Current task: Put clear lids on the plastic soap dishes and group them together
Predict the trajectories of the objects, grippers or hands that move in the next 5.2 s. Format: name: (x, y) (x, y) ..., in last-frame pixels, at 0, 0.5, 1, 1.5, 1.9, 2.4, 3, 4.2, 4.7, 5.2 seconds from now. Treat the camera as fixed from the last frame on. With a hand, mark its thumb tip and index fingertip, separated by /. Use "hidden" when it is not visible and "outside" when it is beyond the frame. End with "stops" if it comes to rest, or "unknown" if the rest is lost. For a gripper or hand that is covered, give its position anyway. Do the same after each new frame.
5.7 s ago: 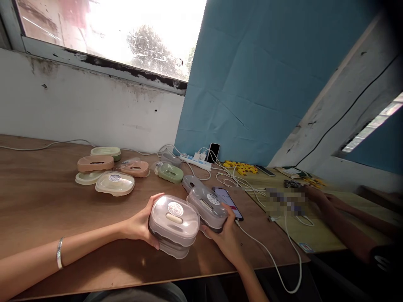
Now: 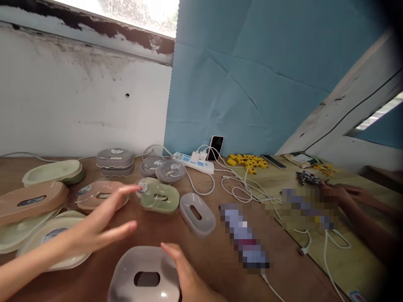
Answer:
large gray soap dish body: (145, 277) (112, 286) (130, 257) (115, 289) (145, 248) (119, 301) outside outside outside (140, 272)
large clear lid: hidden outside (119, 295) outside (114, 269) (96, 271) (114, 301) (121, 289) (117, 290) (143, 260)
large cream soap dish base: (55, 243) (55, 243) (55, 243) (55, 243) (55, 243) (55, 243) (55, 243) (55, 243) (65, 244) (81, 259)
small clear lid: (55, 235) (55, 235) (55, 235) (55, 235) (55, 235) (55, 235) (55, 235) (55, 235) (59, 239) (88, 250)
left hand: (133, 221)/(138, 187) outside/(100, 243) outside/(105, 266) (86, 299)/(95, 278) (86, 282)/(93, 260) outside/(78, 270) outside/(92, 299) (67, 300)/(76, 260) (34, 286)/(43, 227) (58, 292)/(69, 239)
right hand: outside/(159, 244) outside/(138, 247) (141, 296)/(149, 240) outside/(146, 239) (154, 284)/(166, 226) outside/(152, 234) outside/(140, 256) outside/(137, 261) outside/(136, 257) outside/(156, 241)

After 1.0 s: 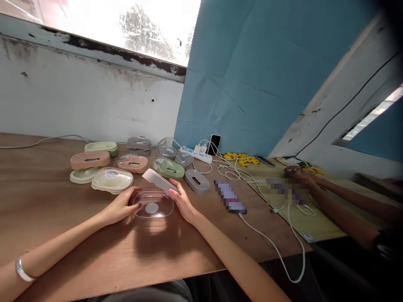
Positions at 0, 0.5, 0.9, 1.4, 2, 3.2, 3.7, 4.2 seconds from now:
large gray soap dish body: (161, 181) (154, 193) (169, 179) (155, 201) (155, 202) (154, 204) (153, 205) (166, 188)
large clear lid: (152, 206) (149, 210) (149, 193) (147, 178) (155, 194) (155, 198) (153, 197) (168, 182)
large cream soap dish base: (112, 180) (112, 180) (112, 180) (112, 180) (112, 180) (112, 180) (117, 183) (126, 191)
small clear lid: (111, 175) (111, 175) (111, 175) (111, 175) (111, 175) (111, 175) (116, 177) (134, 183)
left hand: (143, 203)/(143, 193) (137, 199)/(138, 196) (136, 192)/(136, 189) (137, 189)/(136, 181) (142, 204)/(143, 193) (133, 189)/(134, 178) (110, 190)/(109, 168) (123, 194)/(124, 175)
right hand: (169, 191)/(169, 181) (161, 207)/(168, 178) (176, 188)/(180, 174) (164, 210)/(171, 179) (161, 216)/(166, 184) (158, 215)/(163, 188) (158, 222)/(163, 186) (172, 200)/(174, 179)

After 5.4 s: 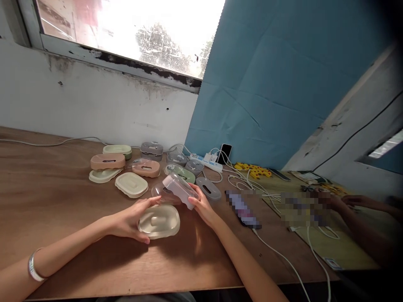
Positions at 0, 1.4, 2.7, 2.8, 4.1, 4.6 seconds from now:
large gray soap dish body: (181, 190) (161, 227) (205, 224) (217, 225) stops
large clear lid: (183, 185) (162, 219) (206, 218) (218, 219) stops
large cream soap dish base: (159, 221) (158, 244) hidden hidden hidden hidden
small clear lid: (161, 192) (162, 190) (158, 199) (158, 200) (165, 221) (160, 253)
small gray soap dish body: (208, 189) (208, 189) (208, 189) (208, 189) (124, 179) (133, 189)
small cream soap dish base: (132, 185) (132, 185) (132, 185) (132, 185) (118, 189) (127, 199)
left hand: (148, 244)/(161, 198) (149, 197)/(157, 195) (148, 196)/(148, 195) (149, 197)/(147, 196) (156, 228)/(164, 224) (155, 228)/(151, 233)
right hand: (188, 197)/(187, 185) (175, 257)/(165, 208) (219, 239)/(210, 214) (226, 216)/(221, 198) (124, 192)/(133, 172) (135, 206)/(140, 183)

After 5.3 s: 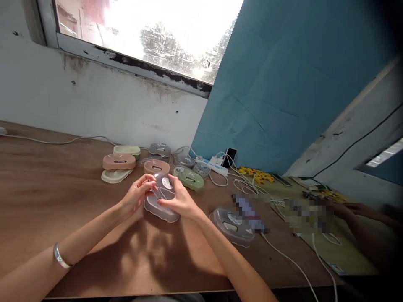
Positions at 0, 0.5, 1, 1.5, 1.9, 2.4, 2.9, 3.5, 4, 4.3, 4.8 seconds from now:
small clear lid: (162, 188) (162, 198) (164, 199) (199, 200) (213, 195) (222, 198) stops
small gray soap dish body: (162, 208) (163, 207) (164, 208) (200, 207) (214, 202) (223, 203) stops
small cream soap dish base: (115, 175) (115, 175) (115, 175) (115, 175) (115, 175) (126, 175) (162, 206) (179, 219) (178, 225) hidden hidden
green soap dish body: (190, 179) (190, 179) (190, 179) (190, 179) (190, 179) (192, 179) (189, 180) (175, 197) (178, 209) (179, 212) (179, 213)
small clear lid: (179, 171) (179, 171) (179, 171) (179, 171) (179, 171) (179, 171) (179, 171) (179, 171) (179, 171) (179, 171) (167, 186)
left hand: (157, 182)/(154, 183) (156, 186)/(156, 186) (159, 193)/(159, 188) (159, 200)/(159, 194) (156, 201)/(158, 196) (130, 181)/(125, 178) (150, 214)/(155, 214) (165, 216)/(164, 189) (165, 220)/(169, 197) (167, 218)/(169, 199) (165, 191)/(161, 177)
right hand: (156, 205)/(165, 177) (163, 218)/(160, 186) (165, 220)/(164, 187) (201, 215)/(202, 189) (205, 197)/(213, 180) (198, 190)/(193, 180) (187, 190)/(185, 185) (180, 207)/(178, 199) (186, 228)/(183, 220) (183, 235)/(182, 225) (189, 239)/(189, 197)

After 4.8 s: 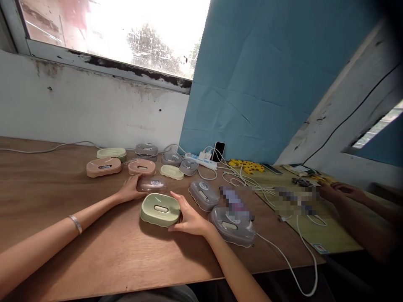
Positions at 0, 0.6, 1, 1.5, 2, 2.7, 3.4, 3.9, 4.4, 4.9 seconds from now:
green soap dish body: (160, 210) (158, 210) (157, 209) (157, 209) (158, 209) (180, 195) stops
small clear lid: (152, 185) (161, 200) (160, 202) (158, 202) (159, 202) (180, 191) stops
small pink soap dish: (142, 167) (142, 167) (142, 167) (142, 167) (142, 167) (142, 167) (148, 165) (150, 166) (148, 177) (147, 181)
small clear lid: (132, 162) (132, 162) (132, 162) (132, 162) (132, 162) (132, 162) hidden hidden hidden (150, 163)
left hand: (149, 189)/(145, 176) (148, 209)/(150, 189) (150, 216)/(153, 191) (148, 214)/(152, 191) (147, 213)/(151, 192) (137, 181)/(136, 172) (144, 170)/(144, 164) (148, 169)/(149, 163) (151, 171)/(150, 167) (151, 165)/(150, 161)
right hand: (169, 234)/(170, 193) (166, 231)/(175, 184) (166, 230)/(167, 192) (165, 222)/(166, 194) (165, 220)/(165, 195) (161, 212)/(155, 202) (155, 213)/(149, 206) (155, 215)/(150, 207) (157, 213)/(153, 203) (157, 214)/(153, 202)

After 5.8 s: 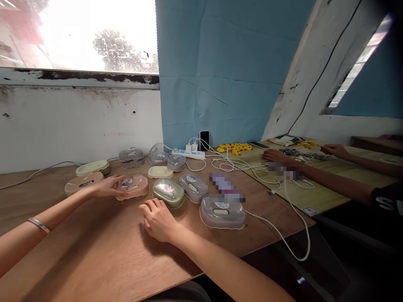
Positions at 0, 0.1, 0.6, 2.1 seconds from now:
green soap dish body: (169, 194) (169, 194) (169, 194) (127, 160)
small clear lid: (169, 189) (169, 189) (169, 189) (126, 155)
small pink soap dish: (132, 188) (133, 188) (135, 186) (130, 172)
right hand: (145, 221)/(140, 210) (145, 221)/(140, 210) (145, 220)/(140, 209) (156, 213)/(150, 196)

